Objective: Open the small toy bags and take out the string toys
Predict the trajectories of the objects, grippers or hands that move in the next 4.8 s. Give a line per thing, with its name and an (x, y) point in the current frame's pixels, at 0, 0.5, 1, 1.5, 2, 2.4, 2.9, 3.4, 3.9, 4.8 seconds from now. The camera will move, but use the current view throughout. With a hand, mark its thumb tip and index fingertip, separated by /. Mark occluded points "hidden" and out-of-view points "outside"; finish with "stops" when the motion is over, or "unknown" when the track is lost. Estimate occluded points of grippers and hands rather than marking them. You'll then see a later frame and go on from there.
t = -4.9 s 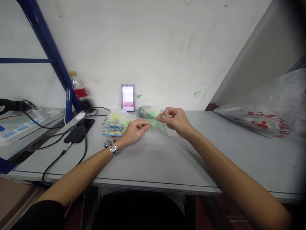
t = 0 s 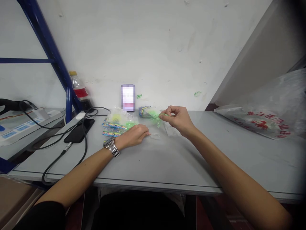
green string toy: (156, 119) (157, 120) (158, 119) (158, 119) (157, 118) (157, 118) (157, 118) (157, 119) (152, 125) (149, 135)
left hand: (150, 133)/(145, 138) (146, 133)/(148, 135) (145, 131)/(149, 124) (140, 130)/(147, 130) (142, 131)/(147, 131) (144, 131)/(148, 133) (147, 133)/(144, 133) (150, 135)/(147, 135) (152, 141)/(149, 122) (154, 142)/(149, 119)
right hand: (159, 117)/(173, 118) (159, 116)/(173, 118) (160, 116)/(173, 118) (159, 116)/(173, 118) (160, 116)/(173, 117) (160, 116)/(173, 117) (160, 116)/(173, 118) (160, 117)/(171, 118) (154, 122)/(165, 123) (157, 133)/(162, 131)

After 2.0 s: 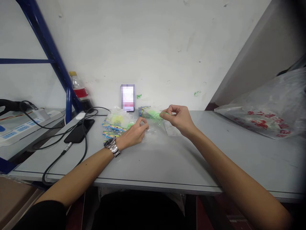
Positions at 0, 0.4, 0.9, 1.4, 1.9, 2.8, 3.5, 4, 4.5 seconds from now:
green string toy: (157, 118) (157, 118) (157, 118) (157, 119) (152, 125) (149, 135) stops
left hand: (142, 131)/(147, 131) (144, 131)/(148, 133) (147, 133)/(144, 133) (150, 135)/(147, 135) (152, 140)/(149, 122) (154, 142)/(149, 119) (153, 143)/(150, 121) (152, 144)/(152, 124) (152, 144)/(150, 119)
right hand: (160, 116)/(173, 117) (160, 115)/(173, 117) (160, 116)/(173, 117) (160, 117)/(171, 118) (154, 122)/(165, 123) (157, 133)/(162, 131) (162, 134)/(167, 133) (169, 126)/(168, 127) (161, 124)/(152, 123)

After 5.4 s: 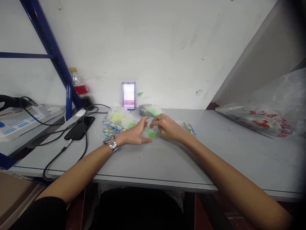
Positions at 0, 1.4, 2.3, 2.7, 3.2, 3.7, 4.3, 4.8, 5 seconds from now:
green string toy: (152, 134) (152, 120) stops
clear plastic wrapper: (152, 134) (152, 121) stops
left hand: (153, 143)/(150, 117) (148, 116)/(145, 117) (143, 118)/(143, 116) (143, 118)/(144, 117) (141, 119)/(143, 118) (147, 121)/(143, 117) (151, 121)/(144, 117) (150, 124)/(146, 121) (151, 125)/(147, 121)
right hand: (161, 127)/(151, 129) (160, 121)/(163, 118) (161, 121)/(159, 117) (162, 120)/(160, 120) (160, 117)/(158, 121) (154, 122)/(160, 119) (155, 120)/(161, 118) (155, 118)/(160, 111) (152, 121)/(154, 117)

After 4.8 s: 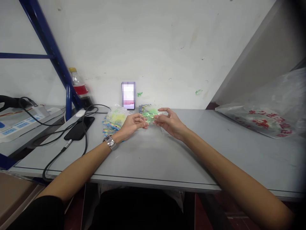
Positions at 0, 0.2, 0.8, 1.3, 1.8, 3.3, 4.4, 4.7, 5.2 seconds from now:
green string toy: (150, 118) (149, 119) (149, 125) (149, 123) (149, 119) (155, 117) (152, 116) stops
clear plastic wrapper: (150, 119) (149, 120) (150, 127) (149, 125) (149, 121) (154, 118) stops
clear toy bag with colorful header: (168, 131) (168, 131) (168, 131) (168, 131) (168, 131) (160, 131) (148, 127) (147, 128) (149, 129)
left hand: (150, 124)/(146, 120) (150, 125)/(147, 121) (151, 123)/(146, 125) (149, 119)/(146, 122) (151, 122)/(147, 124) (146, 122)/(144, 124) (152, 135)/(144, 132) (152, 135)/(145, 134) (151, 132)/(149, 136)
right hand: (154, 118)/(159, 111) (151, 121)/(154, 117) (149, 123)/(152, 125) (148, 124)/(154, 127) (149, 123)/(151, 125) (157, 113)/(161, 117) stops

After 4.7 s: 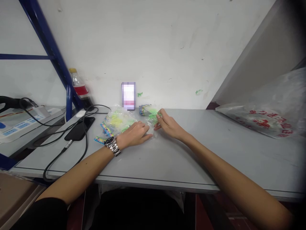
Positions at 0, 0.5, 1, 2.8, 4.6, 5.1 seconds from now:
green string toy: (153, 117) (153, 116) (153, 116) (150, 120) hidden (148, 124)
left hand: (152, 135)/(146, 134) (151, 133)/(149, 136) (148, 126)/(147, 131) (149, 132)/(147, 109) (150, 132)/(151, 111) (153, 131)/(145, 107)
right hand: (155, 114)/(160, 120) (155, 113)/(160, 119) (157, 112)/(160, 118) (151, 117)/(164, 126) (147, 126)/(157, 134) (151, 116)/(153, 125)

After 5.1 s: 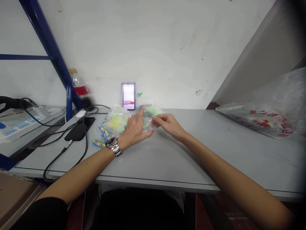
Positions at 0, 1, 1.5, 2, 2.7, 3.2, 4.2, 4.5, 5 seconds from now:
green string toy: (148, 124) (148, 128) (149, 129) (147, 128) (146, 130) (149, 133) (146, 127) hidden hidden
clear toy bag with colorful header: (147, 125) (147, 131) (148, 131) (147, 131) (145, 133) (147, 136) (147, 127) (147, 126) (132, 122)
left hand: (153, 131)/(145, 108) (144, 115)/(143, 117) (142, 116)/(142, 115) (140, 117)/(140, 116) (139, 118)/(141, 119) (150, 122)/(146, 121) (147, 122)/(146, 114) (145, 128)/(151, 115) (140, 127)/(133, 116)
right hand: (151, 116)/(153, 125) (155, 119)/(158, 112) (156, 118)/(157, 112) (158, 119)/(155, 119) (151, 122)/(157, 122) (150, 124)/(157, 120) (153, 119)/(160, 118) (153, 119)/(157, 118) (156, 122)/(153, 120)

